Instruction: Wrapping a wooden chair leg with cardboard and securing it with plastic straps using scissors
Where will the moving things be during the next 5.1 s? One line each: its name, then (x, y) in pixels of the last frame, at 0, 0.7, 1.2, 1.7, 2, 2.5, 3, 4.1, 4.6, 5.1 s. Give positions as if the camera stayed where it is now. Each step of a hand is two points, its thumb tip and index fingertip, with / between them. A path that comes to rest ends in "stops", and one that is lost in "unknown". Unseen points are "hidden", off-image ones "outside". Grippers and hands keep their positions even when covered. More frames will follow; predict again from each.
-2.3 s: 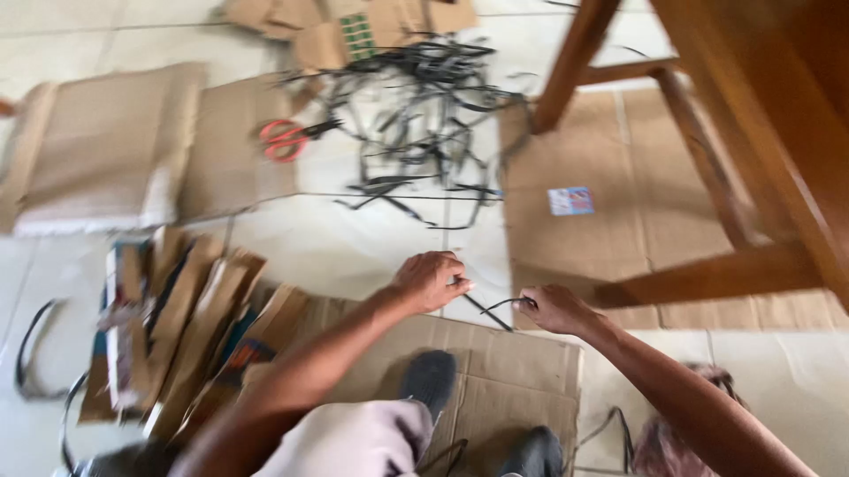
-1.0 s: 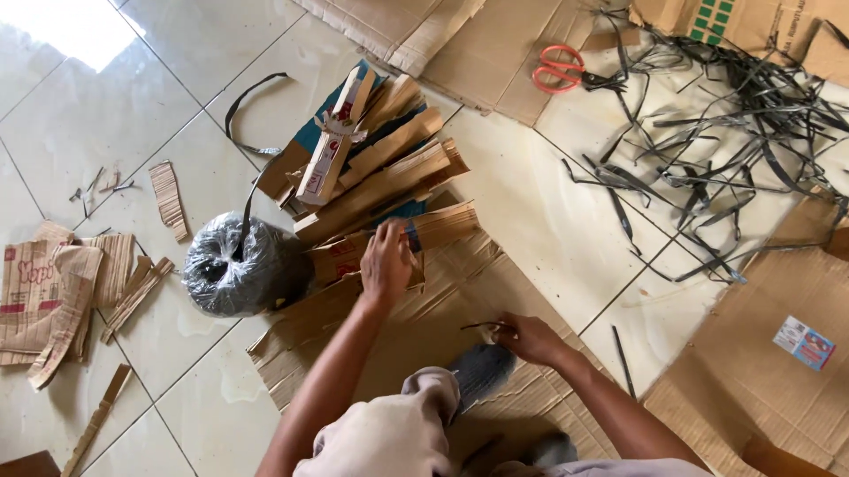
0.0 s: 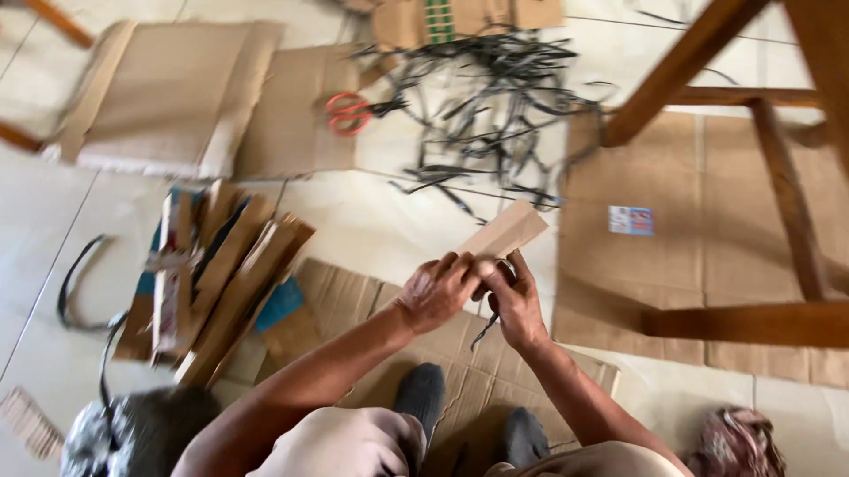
folded brown cardboard strip: (494, 242) (755, 308) (822, 298) outside outside (837, 308) (836, 310) (828, 309) outside (841, 313)
black plastic strap: (487, 326) (721, 389) hidden hidden hidden outside outside (817, 386) outside outside
left hand: (470, 274)/(477, 269) (713, 304)/(726, 281) (774, 302)/(776, 275) (817, 343)/outside (819, 347)/outside (812, 353)/(836, 303) (813, 356)/(825, 301) (808, 353)/(808, 286) (813, 356)/(824, 271) (806, 353)/(819, 266)
right hand: (485, 264)/(488, 258) (752, 359)/(782, 333) (784, 311)/outside (789, 294)/(833, 316) (798, 295)/(848, 318) (816, 340)/outside outside outside outside (829, 315)/outside

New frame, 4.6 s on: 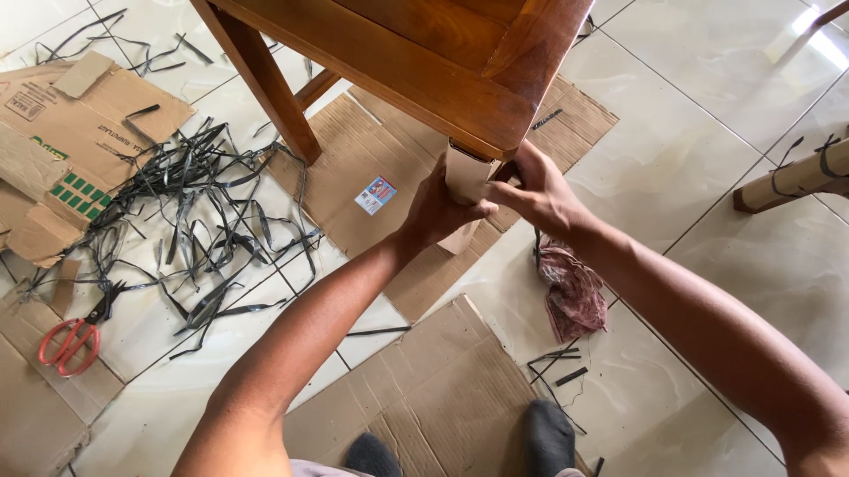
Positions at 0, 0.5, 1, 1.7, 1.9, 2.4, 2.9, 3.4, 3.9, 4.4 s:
folded brown cardboard strip: (467, 186) (468, 191) (469, 199) (460, 205) (461, 205) (470, 205) (474, 178) (465, 188) stops
black plastic strap: (537, 238) (550, 216) (542, 220) (541, 221) (540, 222) (456, 170) (456, 177) (471, 188) (486, 193) (478, 195)
left hand: (502, 211)/(463, 154) (498, 214)/(455, 156) (442, 162)/(448, 158) (440, 146)/(443, 163) (440, 143)/(434, 171) (434, 176)/(449, 184) (467, 206)/(466, 211) (477, 207)/(481, 219) (482, 203)/(486, 218) (501, 215)/(497, 221)
right hand: (475, 188)/(472, 153) (472, 189)/(471, 153) (473, 190)/(463, 153) (470, 193)/(459, 155) (467, 190)/(461, 153) (456, 187)/(485, 137) (463, 186)/(512, 182) (475, 217)/(501, 207) (481, 246)/(488, 237) (495, 189)/(496, 187)

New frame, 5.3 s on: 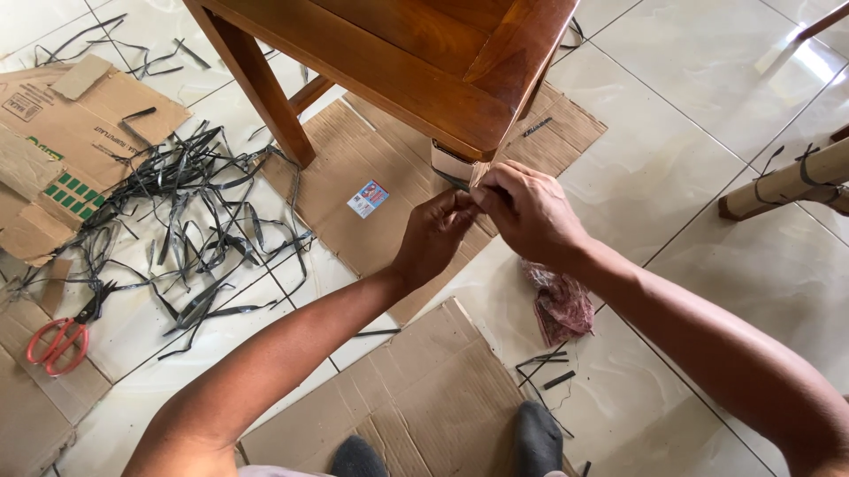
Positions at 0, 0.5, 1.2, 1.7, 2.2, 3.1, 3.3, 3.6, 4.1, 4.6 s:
black plastic strap: (460, 184) (472, 193) (473, 191) (470, 189) (472, 189) (468, 192) (473, 183) (471, 179) (472, 186) (478, 192)
left hand: (473, 209)/(482, 208) (478, 205)/(469, 198) (477, 195)/(480, 200) (478, 192)/(478, 202) (471, 200)/(473, 204) (461, 181)/(461, 192) (466, 177)/(467, 188) (463, 179)/(464, 190) (481, 208)/(471, 190) (477, 196)/(469, 205)
right hand: (477, 197)/(483, 195) (488, 206)/(497, 209) (499, 208)/(512, 212) (483, 210)/(489, 179) (493, 197)/(484, 190) (474, 198)/(475, 197) (482, 193)/(485, 191) (485, 186)/(486, 182) (484, 191)/(481, 189) (492, 190)/(505, 191)

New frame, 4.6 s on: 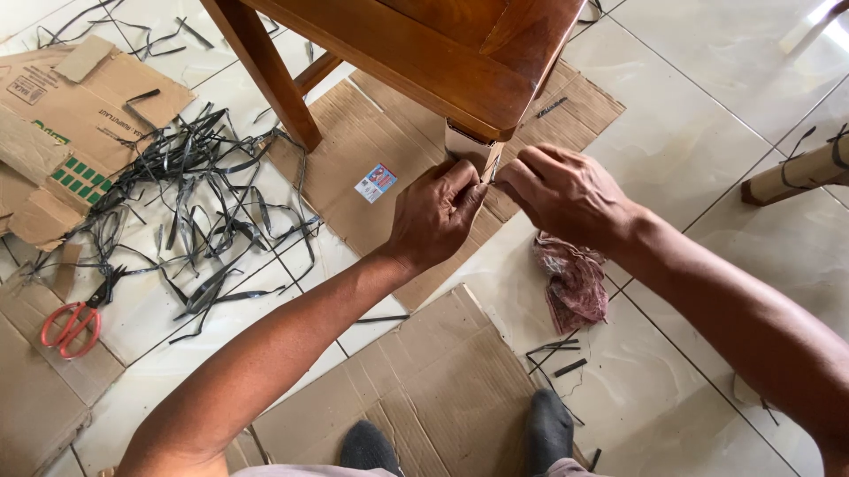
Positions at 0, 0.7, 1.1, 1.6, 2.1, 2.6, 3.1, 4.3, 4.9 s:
black plastic strap: (486, 180) (485, 166) (486, 163) (494, 170) (490, 160) (497, 171) (482, 175) (488, 177) (489, 183)
left hand: (485, 185)/(476, 194) (487, 197)/(486, 202) (486, 190)/(485, 194) (485, 197)/(478, 199) (481, 182)/(476, 193) (477, 183)/(474, 195) (469, 180)/(466, 185) (489, 173)/(496, 174) (486, 179)/(488, 176)
right hand: (500, 178)/(514, 180) (507, 177)/(511, 170) (505, 178)/(514, 174) (513, 177)/(511, 186) (513, 168)/(498, 158) (493, 183)/(497, 160) (491, 174)/(488, 174) (502, 194)/(495, 191) (502, 194)/(505, 200)

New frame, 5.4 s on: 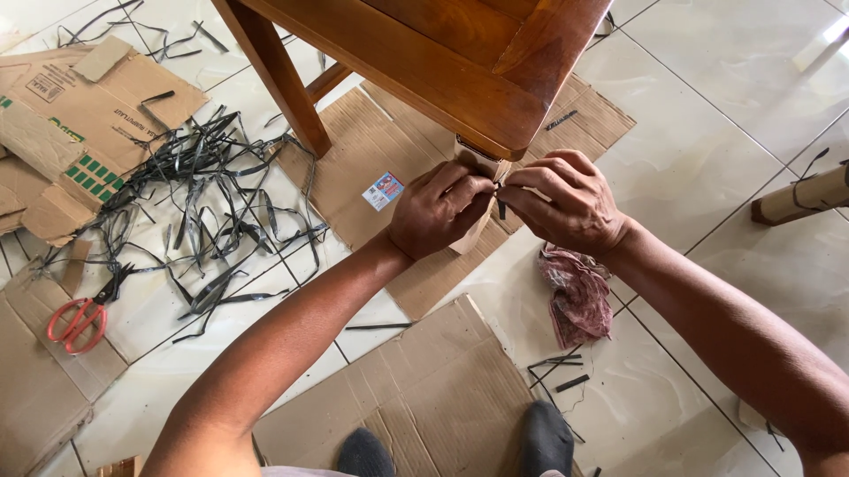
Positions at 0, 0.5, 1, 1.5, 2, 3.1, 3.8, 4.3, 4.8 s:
right hand: (508, 193)/(505, 194) (511, 181)/(505, 181) (508, 183)/(503, 185) (500, 188)/(501, 190) (499, 189)/(498, 189) (491, 198)/(494, 189) (508, 187)/(524, 170) (514, 186)/(528, 172) (511, 192)/(521, 181)

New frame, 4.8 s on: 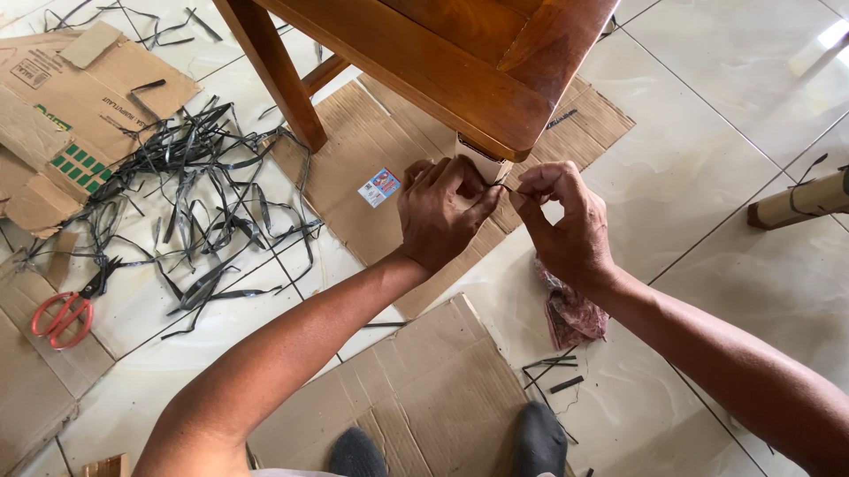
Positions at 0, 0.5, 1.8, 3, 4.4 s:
folded brown cardboard strip: (483, 170) (483, 170) (475, 184) (495, 183) (495, 183)
left hand: (504, 186)/(476, 193) (506, 185)/(476, 192) (507, 211)/(486, 160) (346, 347)/(357, 333) (332, 303)/(332, 290)
right hand: (511, 194)/(522, 182) (520, 194)/(526, 186) (467, 227)/(468, 225) (457, 318)/(462, 306) (445, 337)/(432, 307)

